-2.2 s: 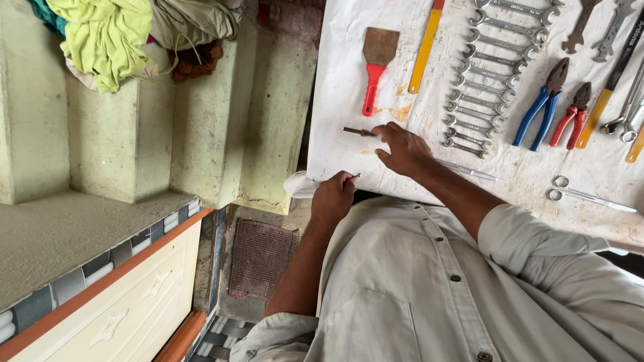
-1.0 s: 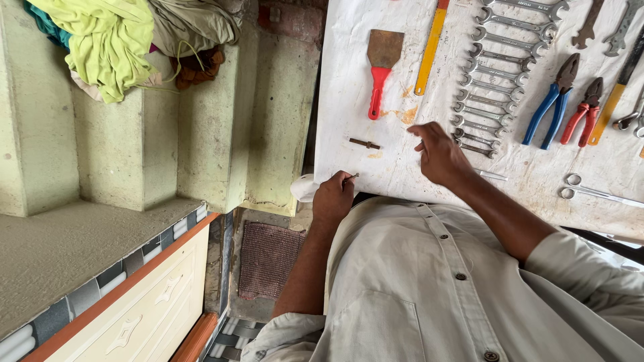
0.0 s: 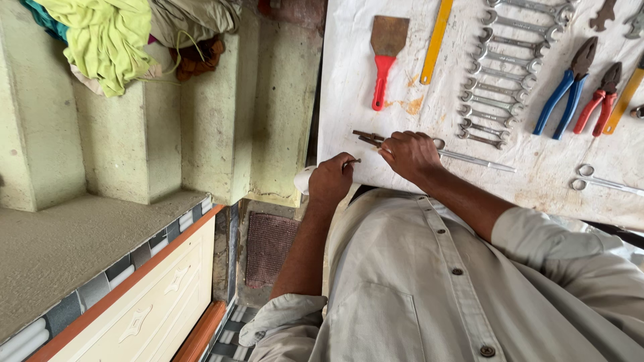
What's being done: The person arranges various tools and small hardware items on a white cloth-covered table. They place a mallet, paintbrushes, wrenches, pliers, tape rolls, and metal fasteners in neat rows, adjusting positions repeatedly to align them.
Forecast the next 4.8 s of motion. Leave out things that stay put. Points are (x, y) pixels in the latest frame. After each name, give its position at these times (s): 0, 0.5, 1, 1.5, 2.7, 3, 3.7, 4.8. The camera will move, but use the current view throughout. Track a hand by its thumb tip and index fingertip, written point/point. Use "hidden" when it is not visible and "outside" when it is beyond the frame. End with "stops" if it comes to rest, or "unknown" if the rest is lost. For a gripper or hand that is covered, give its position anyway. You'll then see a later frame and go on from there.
slim steel bolt: (353, 162) (357, 164) (372, 163) (367, 137) (371, 142) (370, 141) (366, 148) (366, 148)
short dark bolt: hidden hidden hidden hidden (350, 164) (354, 162) (362, 157) (366, 150)
left hand: (350, 166)/(352, 162) (354, 169)/(355, 163) (370, 166)/(371, 162) (352, 158)/(351, 154) (360, 164)/(356, 161) (361, 161)/(362, 157) (369, 159)/(368, 153) (351, 157)/(353, 144)
right hand: (380, 153)/(389, 150) (386, 150)/(389, 151) (381, 169)/(382, 161) (377, 151)/(383, 146) (370, 150)/(372, 130) (373, 150)/(376, 126) (381, 156)/(380, 134) (398, 157)/(392, 152)

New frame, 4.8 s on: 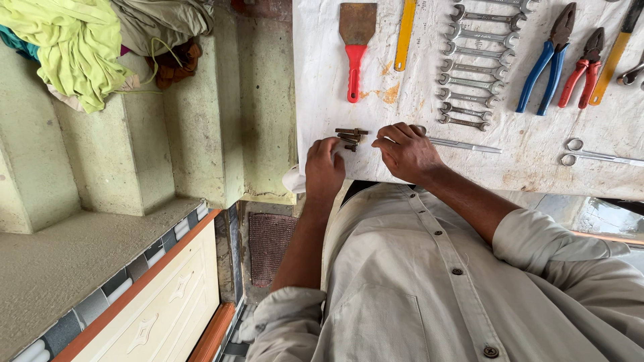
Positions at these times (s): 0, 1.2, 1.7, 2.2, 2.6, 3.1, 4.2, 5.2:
tiny dark bolt: hidden (351, 154) (350, 161) (349, 168) stops
left hand: (336, 156)/(337, 142) (348, 160)/(339, 151) (377, 156)/(382, 148) (442, 164)/(449, 157) (501, 180)/(509, 173) (555, 184)/(565, 175) outside outside
right hand: (384, 151)/(376, 147) (390, 156)/(383, 151) (429, 156)/(423, 152) (489, 169)/(483, 163) (546, 180)/(539, 172) (583, 184)/(577, 176) outside outside

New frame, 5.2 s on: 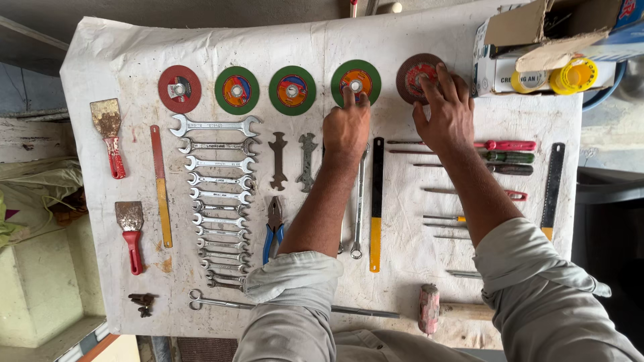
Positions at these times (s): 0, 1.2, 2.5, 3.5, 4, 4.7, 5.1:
red-handled scraper with paint-stained blade: (112, 140) (112, 140) (112, 140) (112, 140) (112, 140) (112, 140) (125, 147)
left hand: (356, 118)/(358, 91) (297, 116)/(295, 107) (266, 288)/(265, 278) (281, 342)/(280, 333) (238, 340)/(230, 329) (149, 202)/(128, 194) (145, 175)/(137, 173)
right hand: (418, 106)/(423, 77) (315, 114)/(318, 88) (286, 281)/(282, 270) (313, 350)/(307, 337) (294, 353)/(290, 343) (186, 261)/(184, 252) (179, 238)/(179, 231)

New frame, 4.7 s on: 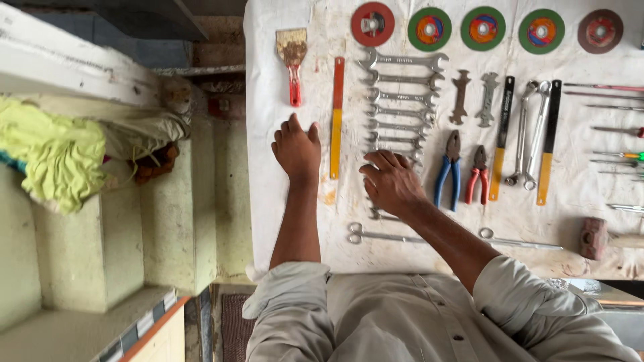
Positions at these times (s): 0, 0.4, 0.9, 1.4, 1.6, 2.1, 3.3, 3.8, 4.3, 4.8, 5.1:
red-handled scraper with brown blade: (288, 168) (288, 168) (288, 168) (288, 168) (297, 163) (267, 122) (279, 114) stops
red-handled scraper with paint-stained blade: (294, 68) (296, 67) (304, 78) (301, 81) (301, 81) (302, 79) (314, 118) (309, 116) stops
left hand: (314, 126)/(294, 116) (303, 103)/(294, 100) (312, 115)/(301, 109) (310, 159)/(283, 144) (301, 182)/(291, 177) (275, 142)/(265, 141) (283, 135)/(274, 129) (302, 180)/(293, 163) (357, 222)/(359, 210) (402, 250)/(404, 239) (434, 270)/(433, 258)
right hand: (368, 181)/(365, 173) (354, 161)/(352, 155) (345, 164)/(344, 159) (347, 176)/(345, 171) (338, 169)/(335, 164) (302, 120)/(301, 97) (307, 156)/(311, 143) (336, 181)/(332, 170) (395, 219)/(393, 213) (448, 256)/(443, 250) (485, 274)/(481, 268)

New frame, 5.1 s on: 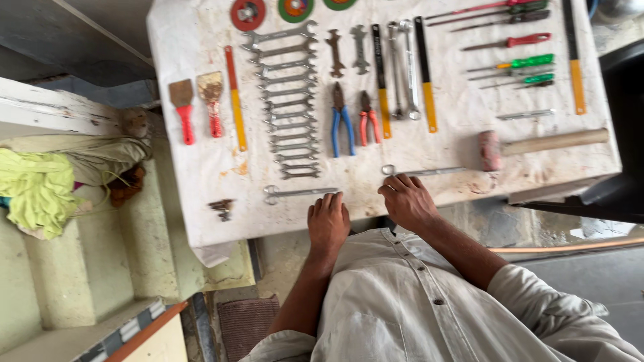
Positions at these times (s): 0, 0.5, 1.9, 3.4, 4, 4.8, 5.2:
left hand: (342, 205)/(340, 194) (382, 205)/(380, 188) (448, 170)/(447, 162) (534, 121)/(539, 80) (611, 112)/(637, 65) (609, 121)/(633, 74) (557, 116)/(567, 70)
right hand: (388, 198)/(383, 193) (426, 195)/(420, 186) (508, 163)/(514, 132) (561, 101)/(573, 65) (629, 98)/outside (629, 103)/outside (576, 100)/(589, 61)

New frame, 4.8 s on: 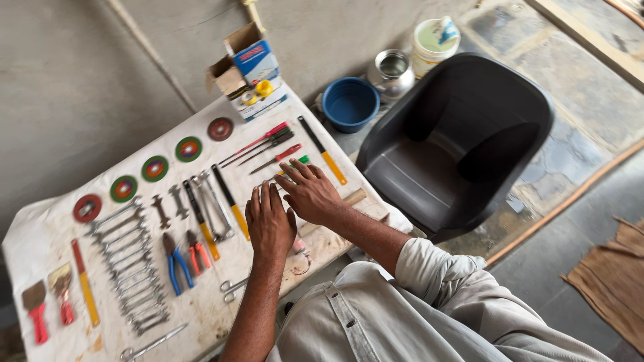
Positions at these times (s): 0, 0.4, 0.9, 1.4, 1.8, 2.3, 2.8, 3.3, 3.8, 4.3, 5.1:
left hand: (288, 213)/(271, 186) (247, 229)/(221, 205) (162, 268)/(129, 254) (106, 322)/(66, 312) (116, 340)/(79, 332) (170, 336)/(134, 324) (249, 321)/(219, 302) (279, 304)/(252, 281) (276, 296)/(248, 274) (266, 291)/(246, 269) (270, 249)/(257, 225)
right hand: (285, 200)/(277, 176) (244, 216)/(232, 194) (161, 259)/(142, 238) (96, 319)/(72, 301) (109, 335)/(87, 320) (169, 316)/(151, 297) (248, 302)/(232, 280) (287, 275)/(276, 250) (359, 187)/(347, 177) (308, 231)/(303, 217) (278, 220)/(274, 204)

